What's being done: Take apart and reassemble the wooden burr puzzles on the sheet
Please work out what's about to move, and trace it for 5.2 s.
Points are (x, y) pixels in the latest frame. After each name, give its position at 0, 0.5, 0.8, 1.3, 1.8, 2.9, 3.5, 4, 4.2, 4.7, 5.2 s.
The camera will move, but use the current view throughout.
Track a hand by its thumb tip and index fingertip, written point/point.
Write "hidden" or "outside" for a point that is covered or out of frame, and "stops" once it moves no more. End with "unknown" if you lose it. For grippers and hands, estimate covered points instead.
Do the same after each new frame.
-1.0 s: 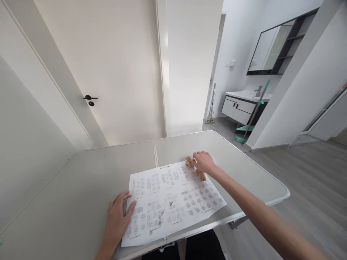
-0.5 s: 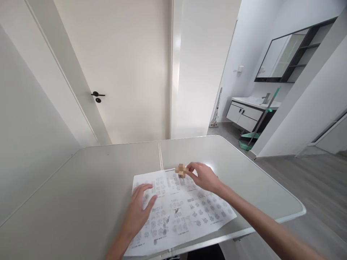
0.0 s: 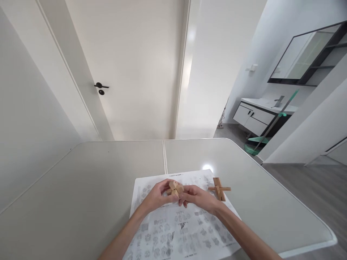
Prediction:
light wooden burr puzzle: (175, 189) (171, 186) (171, 183) (171, 184) (170, 178) (163, 180) (149, 180) (151, 182) (151, 181) (151, 183) (145, 180)
dark wooden cross puzzle: (219, 189) (219, 189) (219, 189) (219, 189) (219, 189) (219, 189) (219, 189) (219, 189) (219, 189) (218, 187) (209, 186)
left hand: (179, 197)/(180, 186) (175, 197)/(175, 181) (176, 192)/(172, 176) (177, 194)/(173, 179) (167, 184)/(163, 174) (158, 183)/(160, 182) (141, 186)/(139, 192) (144, 194)/(140, 192) (153, 188)/(148, 178) (156, 183)/(157, 178) (171, 189)/(171, 176)
right hand: (180, 193)/(178, 200) (173, 190)/(173, 193) (175, 185)/(173, 183) (177, 184)/(173, 183) (180, 178)/(177, 176) (168, 182)/(164, 187) (165, 182)/(164, 183) (176, 194)/(173, 193) (208, 210)/(203, 206) (230, 186)/(226, 187) (225, 186)/(219, 189)

